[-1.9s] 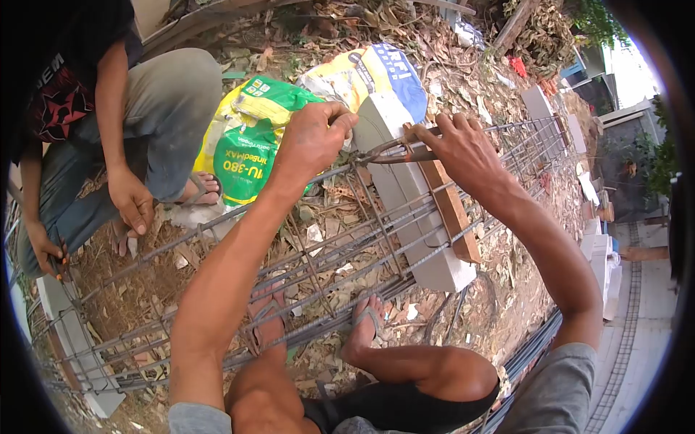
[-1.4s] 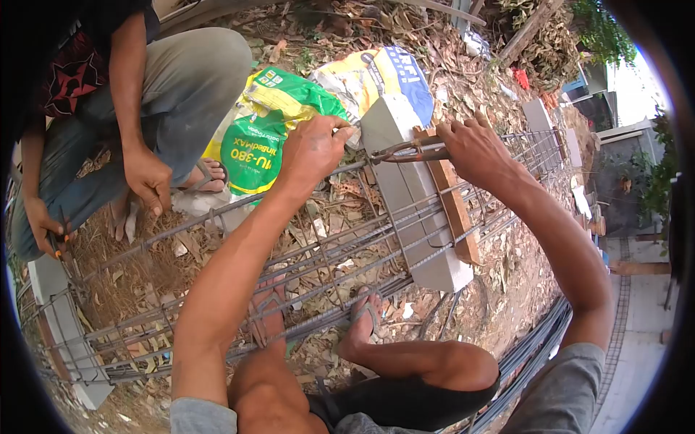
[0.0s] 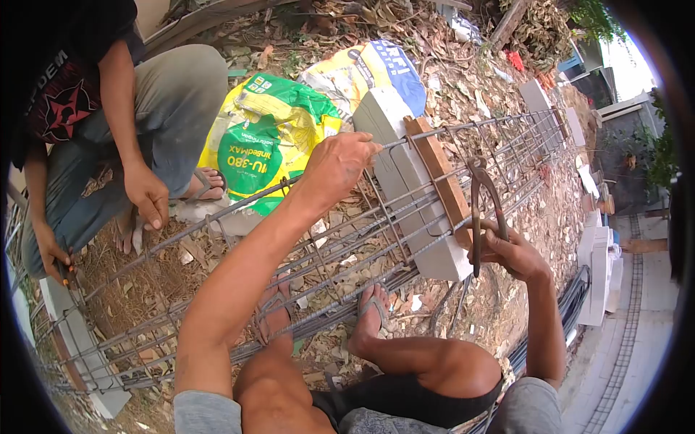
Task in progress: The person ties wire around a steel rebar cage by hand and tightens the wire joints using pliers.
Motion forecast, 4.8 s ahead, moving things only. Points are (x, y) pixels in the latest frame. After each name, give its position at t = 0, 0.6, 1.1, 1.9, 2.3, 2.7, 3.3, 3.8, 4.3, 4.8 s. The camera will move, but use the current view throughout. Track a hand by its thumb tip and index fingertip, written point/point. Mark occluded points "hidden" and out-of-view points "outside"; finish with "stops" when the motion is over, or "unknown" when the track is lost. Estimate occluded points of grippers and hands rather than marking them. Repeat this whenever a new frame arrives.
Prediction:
rusty steel pliers: (485, 206) (433, 317) (415, 321) (412, 323) (415, 325) (410, 325) (408, 324) stops
thin tie wire: hidden (363, 130) (346, 124) (328, 118) hidden hidden hidden hidden hidden hidden
left hand: (369, 159)/(376, 146) (365, 136)/(362, 135) (350, 132)/(344, 133) (348, 136)/(341, 139) (380, 171)/(376, 165) (338, 147)/(332, 153) (326, 145)/(320, 153) (368, 131)/(362, 130) (375, 162)/(375, 154) (346, 151)/(338, 144)
right hand: (487, 236)/(470, 226) (431, 332)/(420, 332) (377, 291)/(376, 292) (374, 286)/(376, 286) (379, 285)/(379, 285) (378, 288)/(376, 291) (375, 288)/(374, 291) (375, 286)/(379, 286) (356, 294)/(375, 290) (377, 284)/(375, 285)

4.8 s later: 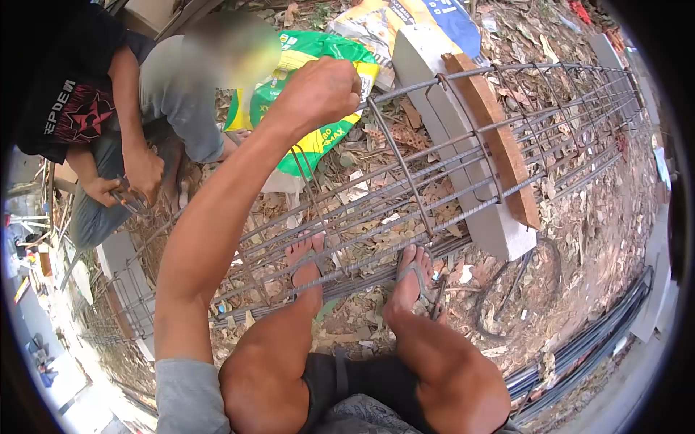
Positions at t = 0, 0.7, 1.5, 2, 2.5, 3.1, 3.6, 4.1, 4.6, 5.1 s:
rusty steel pliers: (438, 303) (474, 298) (412, 149) (566, 196) (473, 202) hidden hidden hidden (471, 215) (471, 215)
thin tie wire: hidden (187, 103) (135, 405) (138, 368) (146, 349) (282, 315) (256, 356) (275, 372) (417, 274) (399, 133)
left hand: (351, 98)/(346, 91) (183, 116)/(196, 112) (131, 411)/(131, 401) (121, 367)/(124, 362) (151, 366)/(157, 348) (266, 349)/(275, 287) (229, 355)/(261, 321) (265, 400)/(286, 347) (388, 316)/(383, 269) (375, 146)/(370, 140)
right hand: (414, 250)/(415, 250) (425, 256)/(433, 249) (405, 153)/(405, 128) (562, 204)/(545, 190) (468, 201)/(473, 176) (311, 353)/(327, 314) (297, 427)/(297, 356) (326, 395)/(305, 368) (474, 319)/(483, 261) (444, 118)/(454, 119)

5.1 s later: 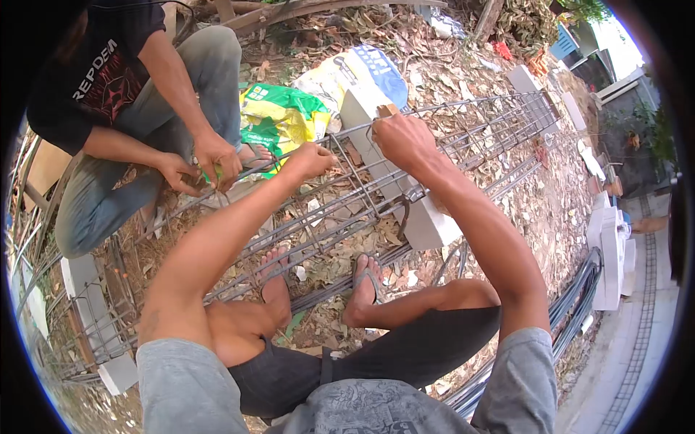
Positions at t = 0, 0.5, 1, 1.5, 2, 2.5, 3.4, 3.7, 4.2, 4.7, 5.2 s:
thin tie wire: (353, 152) (351, 165) (358, 171) (357, 166) stops
left hand: (337, 163)/(331, 162) (355, 168)/(352, 174) (357, 165)/(357, 176) (360, 164)/(354, 175) (358, 159)/(360, 174) (361, 165)/(357, 177) (358, 166)/(353, 177) stops
right hand: (381, 137)/(387, 138) (361, 155)/(365, 155) (367, 167)/(366, 168) (365, 177)/(365, 165) (367, 176)/(359, 160) (364, 162)/(370, 165) (362, 162)/(364, 159) (362, 154)/(365, 153) (365, 162)/(360, 160) (366, 159)/(360, 157) (367, 157)/(360, 155)

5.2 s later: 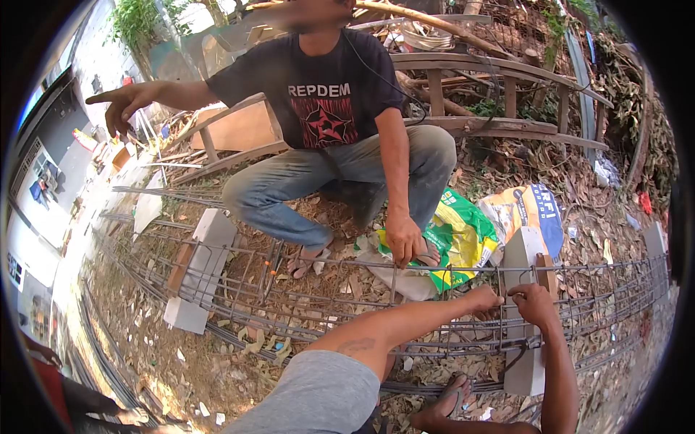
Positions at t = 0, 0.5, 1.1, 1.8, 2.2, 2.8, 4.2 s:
thin tie wire: (505, 297) (506, 298) (500, 307) (495, 316) (496, 314) (490, 314) (485, 317)
right hand: (516, 298)/(511, 294) (517, 300)/(512, 295) (503, 313)/(498, 311) (482, 338)/(484, 337) (480, 331)/(482, 331) (472, 333)/(483, 317) (465, 333)/(472, 323)

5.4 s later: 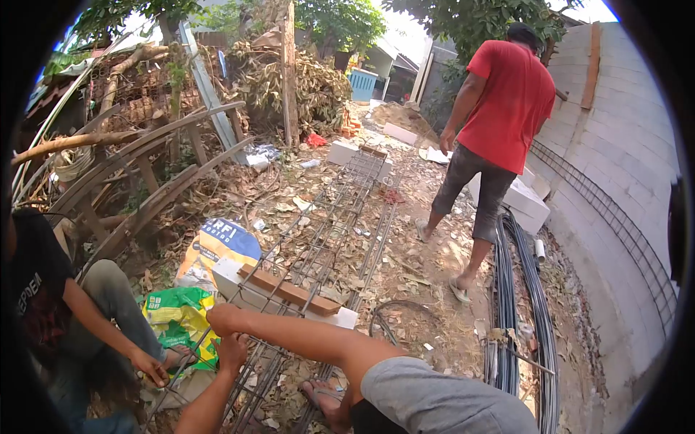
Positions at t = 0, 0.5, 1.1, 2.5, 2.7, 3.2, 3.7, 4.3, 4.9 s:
thin tie wire: hidden (224, 336) (240, 329) stops
right hand: (218, 331)/(219, 326) (214, 335)/(216, 330) (239, 327)/(241, 324) (250, 327)/(245, 326) (248, 327)/(245, 326) (245, 328)/(255, 328) (244, 329)/(250, 325) stops

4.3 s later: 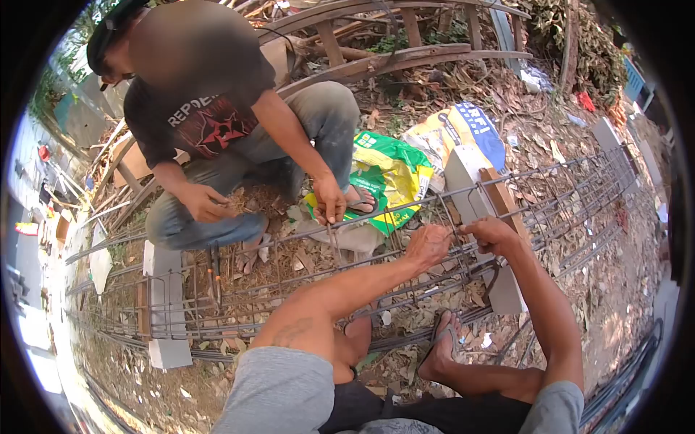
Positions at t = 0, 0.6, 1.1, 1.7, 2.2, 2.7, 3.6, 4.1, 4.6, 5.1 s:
rusty steel pliers: (491, 280) (491, 280) (491, 280) (491, 280) (491, 280) (491, 280) (502, 268) (549, 247) (642, 318) (522, 286)
right hand: (461, 229)/(463, 234) (462, 234)/(466, 230) (458, 231)/(465, 232) (486, 254)/(476, 249) (526, 279)/(517, 266) (523, 288)/(533, 270) (515, 261)/(511, 262) (577, 246)/(570, 238) (627, 296)/(613, 306) (517, 310)/(518, 280)

